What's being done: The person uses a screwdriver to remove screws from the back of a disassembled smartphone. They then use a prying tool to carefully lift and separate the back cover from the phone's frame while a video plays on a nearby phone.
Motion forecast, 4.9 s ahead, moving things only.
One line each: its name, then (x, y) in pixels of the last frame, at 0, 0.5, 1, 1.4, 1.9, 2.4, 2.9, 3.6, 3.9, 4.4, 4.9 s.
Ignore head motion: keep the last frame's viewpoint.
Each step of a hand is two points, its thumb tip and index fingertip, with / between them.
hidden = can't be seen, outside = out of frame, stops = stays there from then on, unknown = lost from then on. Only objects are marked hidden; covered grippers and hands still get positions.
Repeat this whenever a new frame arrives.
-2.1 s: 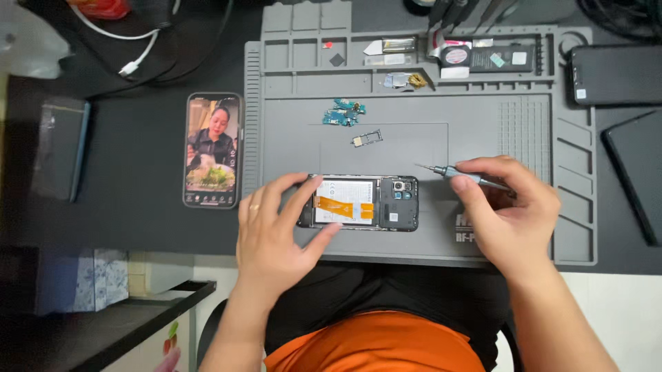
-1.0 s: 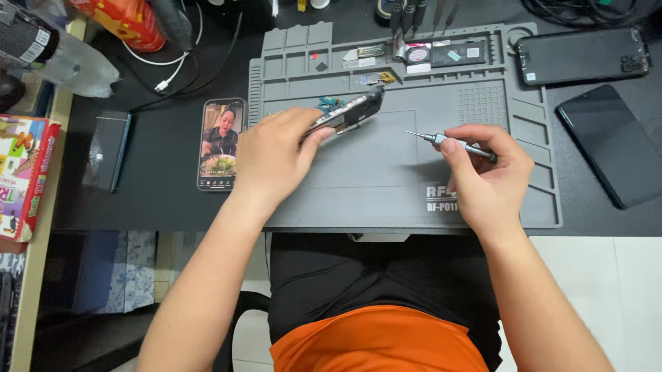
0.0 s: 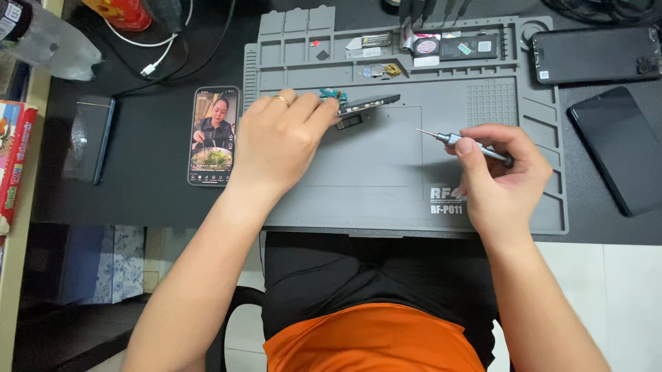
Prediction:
disassembled black smartphone: (348, 107) (336, 131) (333, 138) (342, 187) (339, 190) (339, 190) (339, 190) (349, 192) (345, 191) (348, 183) (337, 162)
precision screwdriver: (470, 146) (467, 145) (466, 147) (487, 143) (509, 139) (503, 142) (497, 144) (492, 145) (487, 143) (504, 143) (514, 125)
left hand: (335, 106)/(322, 113) (318, 146)/(311, 139) (314, 149)/(306, 141) (333, 175)/(331, 163) (448, 144)/(438, 139) (397, 121)/(386, 122) (334, 166)/(335, 146) (359, 217)/(350, 166) (352, 199)/(348, 163) (350, 185)/(339, 167) (322, 159)/(306, 126)
right hand: (462, 138)/(466, 138) (462, 137)/(467, 138) (460, 137)/(466, 138) (489, 132)/(488, 133) (518, 127)/(515, 130) (514, 128)/(501, 136) (503, 135)/(501, 140) (493, 136)/(501, 135) (489, 134)/(497, 135) (506, 134)/(513, 134) (525, 146)/(525, 159)

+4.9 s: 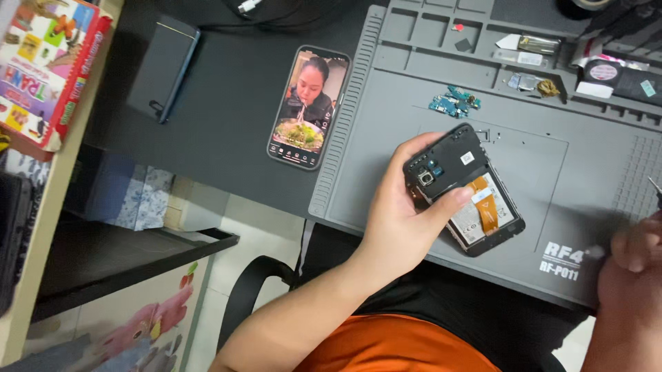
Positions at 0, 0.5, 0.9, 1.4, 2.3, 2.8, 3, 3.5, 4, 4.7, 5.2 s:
disassembled black smartphone: (464, 190) (458, 192) (457, 184) (435, 196) (438, 195) (441, 193) (440, 194) (441, 194) (436, 199) (436, 196) (439, 194)
precision screwdriver: (658, 192) outside outside outside (540, 255) (505, 223) (505, 225) (519, 227) (501, 249) (505, 252) (479, 240)
left hand: (467, 192)/(445, 139) (462, 194)/(443, 132) (453, 192)/(426, 135) (418, 207)/(382, 169) (483, 242)/(483, 203) (481, 247)/(477, 205) (480, 246)/(477, 208) (476, 247)/(476, 210) (478, 239)/(472, 221) (483, 250)/(472, 225) (478, 253)/(470, 232)
right hand: outside/(655, 235) outside/(657, 222) outside outside (521, 244)/(527, 233) (522, 226)/(510, 233) (510, 231)/(498, 212) (527, 235)/(504, 218) (510, 258)/(505, 242) (500, 259)/(513, 249) (523, 254)/(476, 228)

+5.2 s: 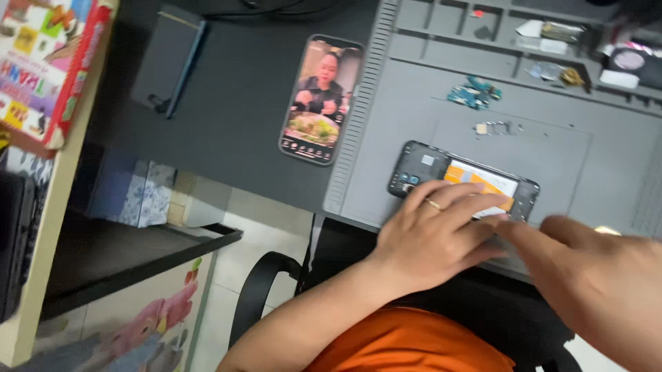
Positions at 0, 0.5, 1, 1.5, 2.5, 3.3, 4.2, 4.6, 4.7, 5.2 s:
precision screwdriver: (507, 232) (523, 240) (550, 251) (548, 249) (533, 246) (587, 247) (566, 231) (539, 224) (541, 223) (546, 221)
left hand: (510, 246)/(500, 224) (506, 245)/(503, 218) (506, 238)/(498, 224) (502, 235)/(501, 221) (508, 239)/(517, 213) (501, 242)/(521, 175) (501, 236)/(515, 214) (493, 241)/(513, 220) (494, 240)/(509, 219) (490, 234)/(506, 218)
right hand: (555, 247)/(505, 220) (538, 245)/(520, 227) (546, 258)/(553, 249) (545, 253)/(551, 243) (574, 252)/(522, 223) (581, 252)/(583, 241) (554, 237)/(580, 234) (552, 233)/(576, 246) (546, 222)/(562, 228) (544, 224)/(561, 226)

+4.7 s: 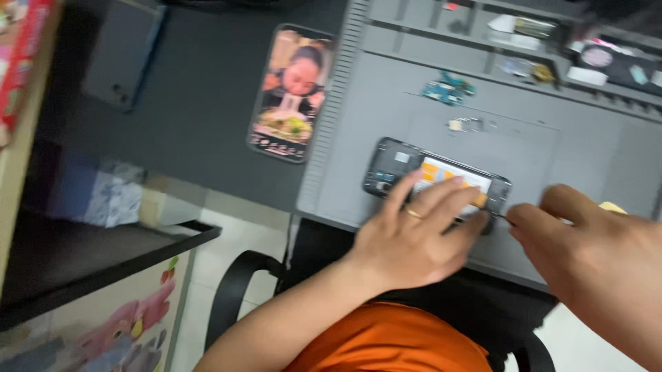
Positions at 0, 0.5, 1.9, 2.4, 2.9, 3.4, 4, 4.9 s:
precision screwdriver: (513, 221) (518, 220) (537, 210) (508, 206) (512, 203) (509, 203) (542, 219) (534, 208)
left hand: (468, 238)/(483, 218) (464, 233)/(479, 217) (463, 221)/(468, 213) (463, 224)/(468, 213) (463, 227)/(470, 216) (466, 226)/(480, 208) (468, 225)/(482, 208) (497, 262)/(496, 203)
right hand: (518, 220)/(533, 226) (516, 222)/(532, 224) (526, 210)/(535, 204) (537, 205)/(557, 236) (522, 215)/(511, 196) (526, 226)/(504, 191) (548, 226)/(537, 213) (521, 210)/(529, 194)

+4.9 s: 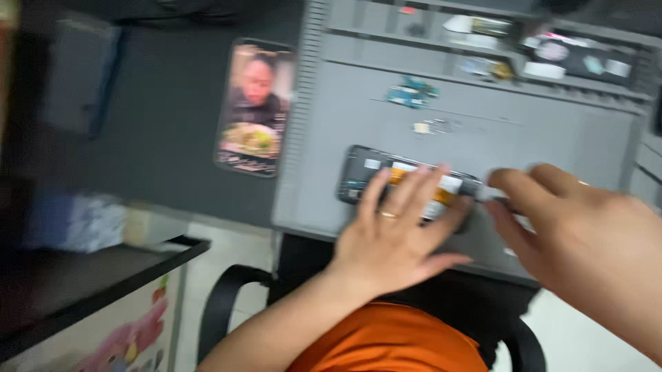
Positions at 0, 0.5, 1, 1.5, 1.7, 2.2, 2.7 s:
precision screwdriver: (502, 200) (498, 203) (489, 204) (519, 194) (516, 192) (496, 183) (500, 185)
left hand: (472, 257)/(465, 198) (471, 253)/(461, 197) (469, 254)/(465, 200) (467, 243)/(460, 203) stops
right hand: (490, 203)/(496, 187) (501, 203)/(486, 193) (504, 220)/(489, 196) (520, 198)/(518, 187) (517, 196)/(514, 185) (512, 194)/(529, 200) (512, 200)/(505, 172)

